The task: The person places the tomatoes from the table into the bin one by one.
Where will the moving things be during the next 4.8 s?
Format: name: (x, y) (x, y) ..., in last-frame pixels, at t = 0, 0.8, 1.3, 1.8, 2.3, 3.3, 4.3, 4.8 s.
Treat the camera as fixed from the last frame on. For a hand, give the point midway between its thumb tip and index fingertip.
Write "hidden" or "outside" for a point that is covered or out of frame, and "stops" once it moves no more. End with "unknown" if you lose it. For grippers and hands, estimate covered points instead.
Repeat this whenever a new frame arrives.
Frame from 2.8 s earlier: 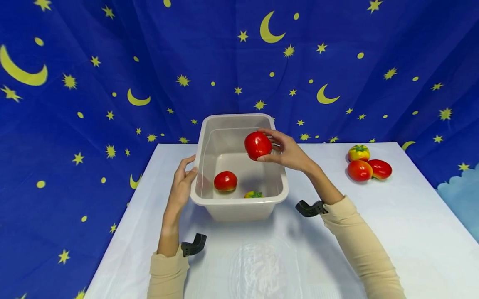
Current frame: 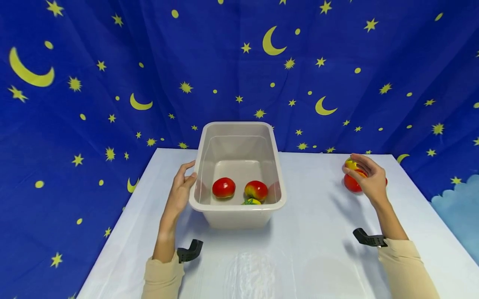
red tomato: (355, 181) (356, 181) (355, 183) (356, 184) (352, 180) (337, 168) (313, 154) (306, 152)
right hand: (348, 162) (356, 172) (355, 180) (357, 179) (353, 174) (337, 164) (313, 151) (306, 149)

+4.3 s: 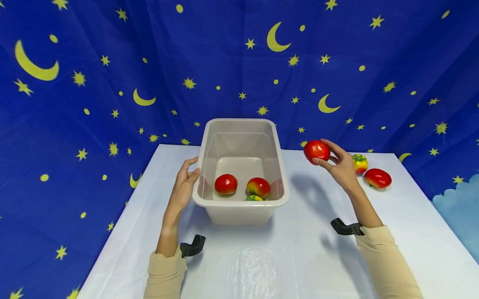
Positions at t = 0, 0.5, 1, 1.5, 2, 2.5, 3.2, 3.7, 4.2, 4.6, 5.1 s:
red tomato: (317, 152) (309, 150) (297, 145) (277, 144) (269, 147) (268, 148) (233, 163) stops
right hand: (316, 149) (309, 147) (297, 142) (278, 142) (270, 145) (268, 146) (271, 146) (277, 147) (288, 146) (298, 146) (318, 151)

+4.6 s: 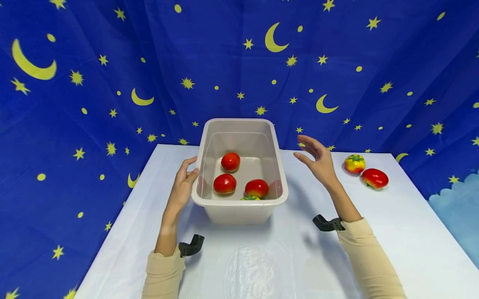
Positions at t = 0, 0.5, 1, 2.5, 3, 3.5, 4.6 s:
right hand: (296, 145) (315, 151) (337, 156) (373, 168) (379, 175) (376, 176) (382, 176)

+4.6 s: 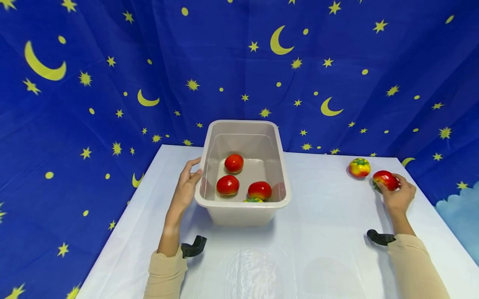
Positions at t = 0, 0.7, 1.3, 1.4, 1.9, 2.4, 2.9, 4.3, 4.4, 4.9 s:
red tomato with yellow top: (385, 181) (387, 182) (387, 175) (385, 174) (361, 160) (329, 152) (305, 149) (271, 147) (270, 148) (267, 149)
right hand: (387, 180) (390, 180) (390, 174) (387, 172) (364, 158) (331, 151) (307, 149) (274, 149) (273, 149) (270, 150)

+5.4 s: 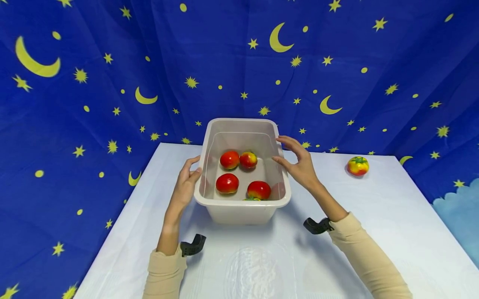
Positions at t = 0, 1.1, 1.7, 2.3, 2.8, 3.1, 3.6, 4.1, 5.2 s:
right hand: (274, 149) (306, 146) (324, 144) (334, 146) (338, 149) (343, 151) (348, 154) (351, 157) (357, 161)

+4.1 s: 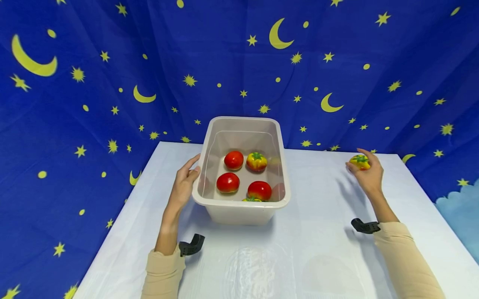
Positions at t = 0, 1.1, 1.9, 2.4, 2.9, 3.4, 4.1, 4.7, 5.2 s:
yellow-red tomato with green stem: (359, 164) (359, 164) (358, 164) (359, 165) (359, 165) (360, 167) (361, 168) (354, 159) (343, 151)
right hand: (353, 156) (359, 160) (362, 161) (361, 163) (359, 163) (359, 164) (361, 165) (355, 156) (342, 149)

